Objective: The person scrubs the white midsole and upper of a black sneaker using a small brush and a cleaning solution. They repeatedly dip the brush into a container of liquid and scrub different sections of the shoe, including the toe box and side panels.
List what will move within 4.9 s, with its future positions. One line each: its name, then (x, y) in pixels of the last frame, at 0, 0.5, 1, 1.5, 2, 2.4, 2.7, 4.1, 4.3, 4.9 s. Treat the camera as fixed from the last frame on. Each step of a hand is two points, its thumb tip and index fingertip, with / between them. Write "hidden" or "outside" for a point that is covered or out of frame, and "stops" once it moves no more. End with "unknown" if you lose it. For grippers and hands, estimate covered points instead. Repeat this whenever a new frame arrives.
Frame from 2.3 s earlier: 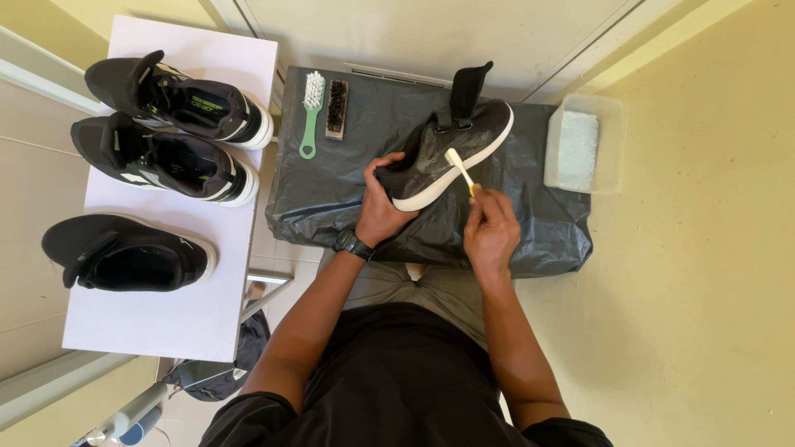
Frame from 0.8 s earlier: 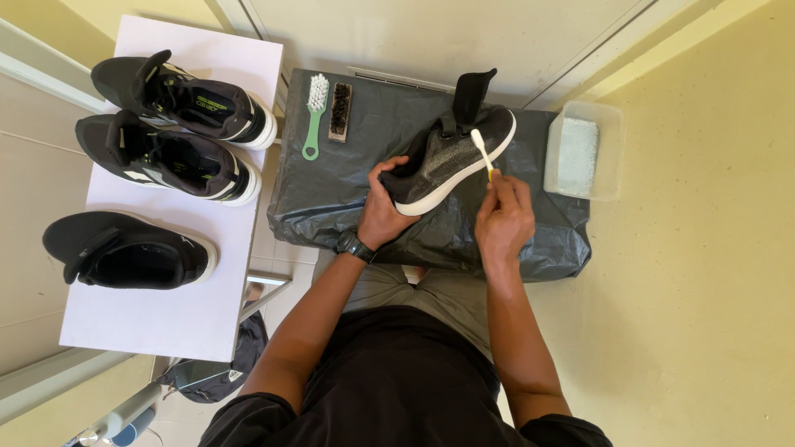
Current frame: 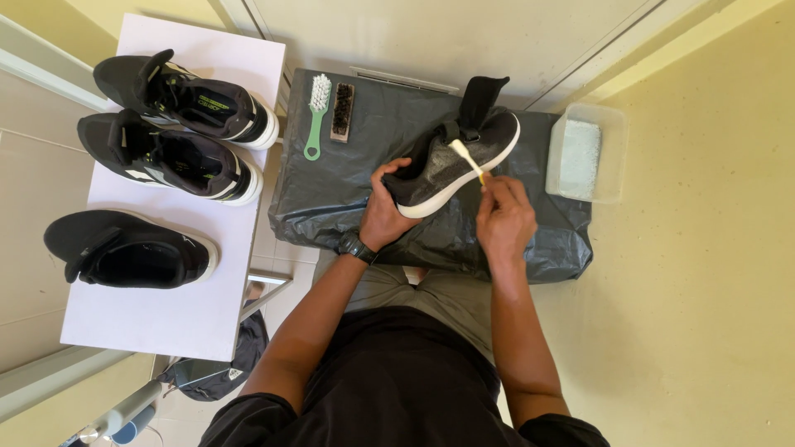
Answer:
white and yellow toothbrush: (475, 166) (496, 159) (522, 148) (477, 180) (490, 175) (518, 154) (501, 169) (509, 162) (467, 190) (419, 225)
right hand: (487, 186)/(481, 181) (516, 176)/(508, 172) (542, 162)/(533, 160) (493, 204)/(486, 196) (502, 196)/(498, 191) (530, 180)/(525, 171) (510, 196)/(505, 188) (516, 186)/(513, 182) (476, 212)/(472, 210) (436, 244)/(428, 235)

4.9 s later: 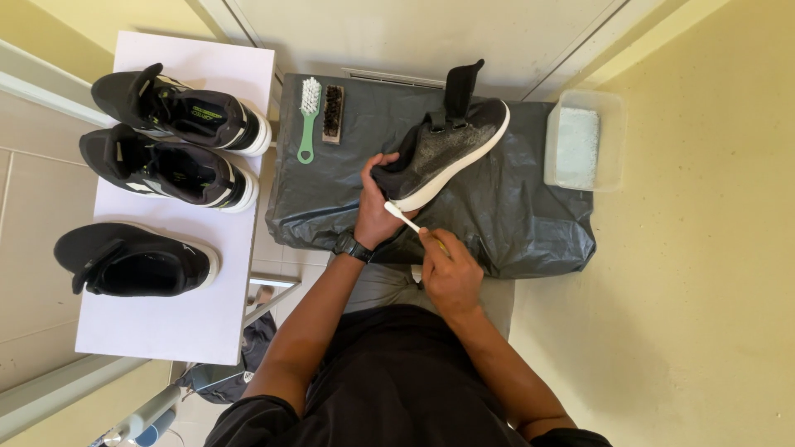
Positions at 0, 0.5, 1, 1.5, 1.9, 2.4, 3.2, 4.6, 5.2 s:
white and yellow toothbrush: (411, 223) (453, 198) (505, 147) (460, 182) (436, 212) (491, 158) (506, 149) (449, 193) (521, 126)
right hand: (430, 242)/(421, 234) (466, 217)/(461, 215) (514, 169)/(510, 165) (470, 202)/(467, 201) (446, 227)/(443, 223) (501, 179)/(497, 175) (516, 177)/(513, 166) (461, 213)/(456, 211) (528, 154)/(526, 142)

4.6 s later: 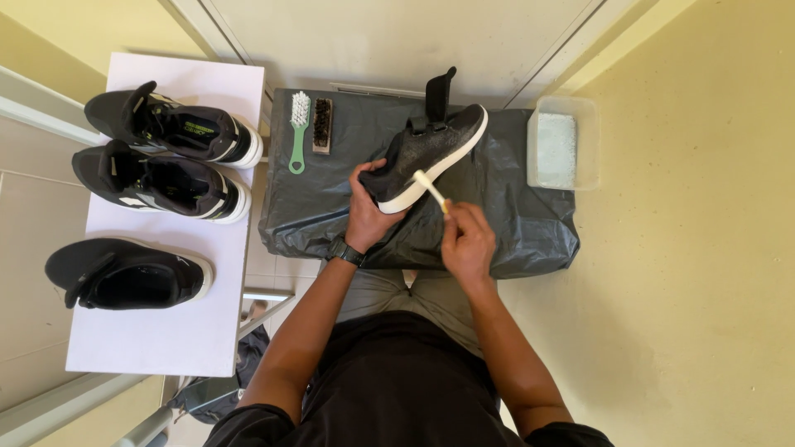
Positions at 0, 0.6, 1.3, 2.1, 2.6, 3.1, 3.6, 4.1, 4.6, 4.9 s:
white and yellow toothbrush: (437, 195) (502, 130) (464, 170) (493, 135) (450, 177) (457, 174) (497, 123) (489, 142) (457, 171) (490, 139)
right hand: (449, 214)/(444, 212) (510, 156)/(508, 145) (474, 196)/(469, 185) (504, 159)/(499, 148) (460, 201)/(456, 192) (467, 195)/(462, 190) (505, 148)/(502, 138) (495, 169)/(493, 160) (467, 193)/(463, 186) (497, 165)/(495, 154)

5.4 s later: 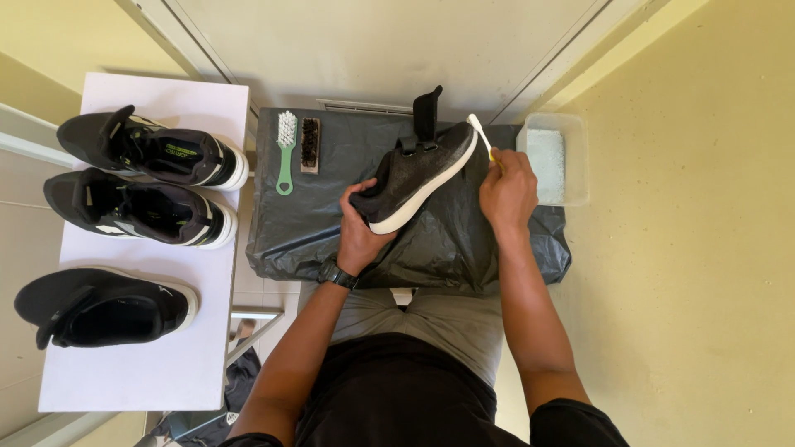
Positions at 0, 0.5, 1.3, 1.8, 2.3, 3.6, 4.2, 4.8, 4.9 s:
black sneaker with strap and white sole: (414, 174) (414, 175) (417, 174) (423, 176) (422, 176) (422, 191) (418, 187) stops
white and yellow toothbrush: (486, 142) (431, 203) (481, 157) (423, 216) (471, 189) (447, 214) (513, 175) (544, 158) (546, 157)
left hand: (399, 224)/(360, 184) (399, 225)/(359, 185) (409, 234)/(367, 195) (402, 238)/(384, 198) (397, 233)/(385, 207) (439, 218)/(464, 185) (419, 225)/(420, 192) (416, 219)/(416, 195) (417, 218)/(416, 195)
right hand: (496, 166)/(492, 157) (446, 222)/(438, 216) (492, 182)/(488, 171) (435, 237)/(429, 228) (481, 212)/(479, 202) (457, 236)/(454, 225) (520, 205)/(519, 191) (556, 179)/(553, 170) (558, 179)/(555, 168)

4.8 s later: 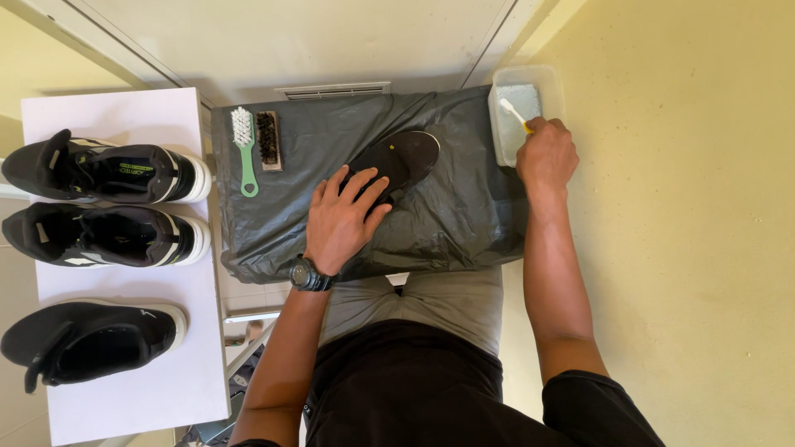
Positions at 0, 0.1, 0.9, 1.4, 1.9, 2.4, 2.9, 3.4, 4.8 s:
white and yellow toothbrush: (519, 118) (521, 117) (540, 151) (443, 180) (421, 168) (421, 182) (417, 166) (412, 170) (432, 191)
right hand: (535, 139)/(531, 129) (537, 138)/(532, 126) (544, 185)/(545, 169) (454, 210)/(450, 193) (439, 194)/(429, 181) (441, 214)/(429, 196) (438, 190)/(426, 174) (433, 197)/(421, 183) (454, 216)/(441, 205)

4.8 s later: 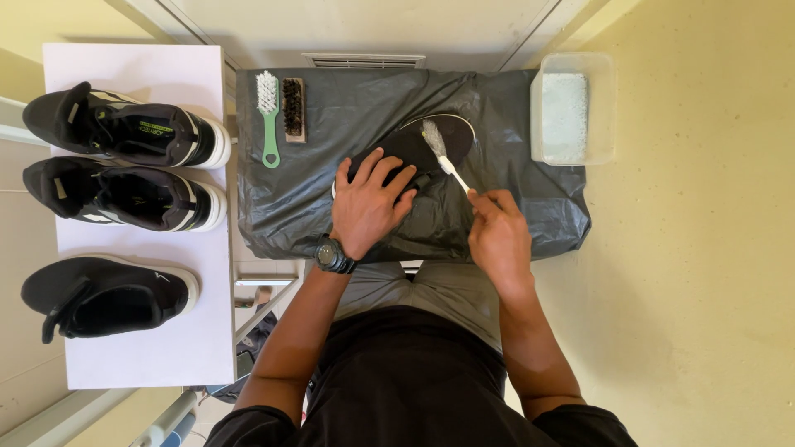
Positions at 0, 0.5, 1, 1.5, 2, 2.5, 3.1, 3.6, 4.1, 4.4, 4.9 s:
white and yellow toothbrush: (461, 181) (448, 138) (453, 186) (461, 164) (453, 183) (461, 179) (467, 164) (555, 136) (567, 116) (571, 113) (470, 168)
right hand: (481, 210)/(468, 197) (463, 167)/(453, 148) (468, 219)/(459, 202) (477, 196)/(469, 180) (467, 216)/(458, 200) (472, 209)/(466, 195) (482, 199)/(473, 182) (560, 177)/(559, 159) (584, 146)/(575, 132) (584, 146)/(578, 131) (484, 199)/(478, 183)

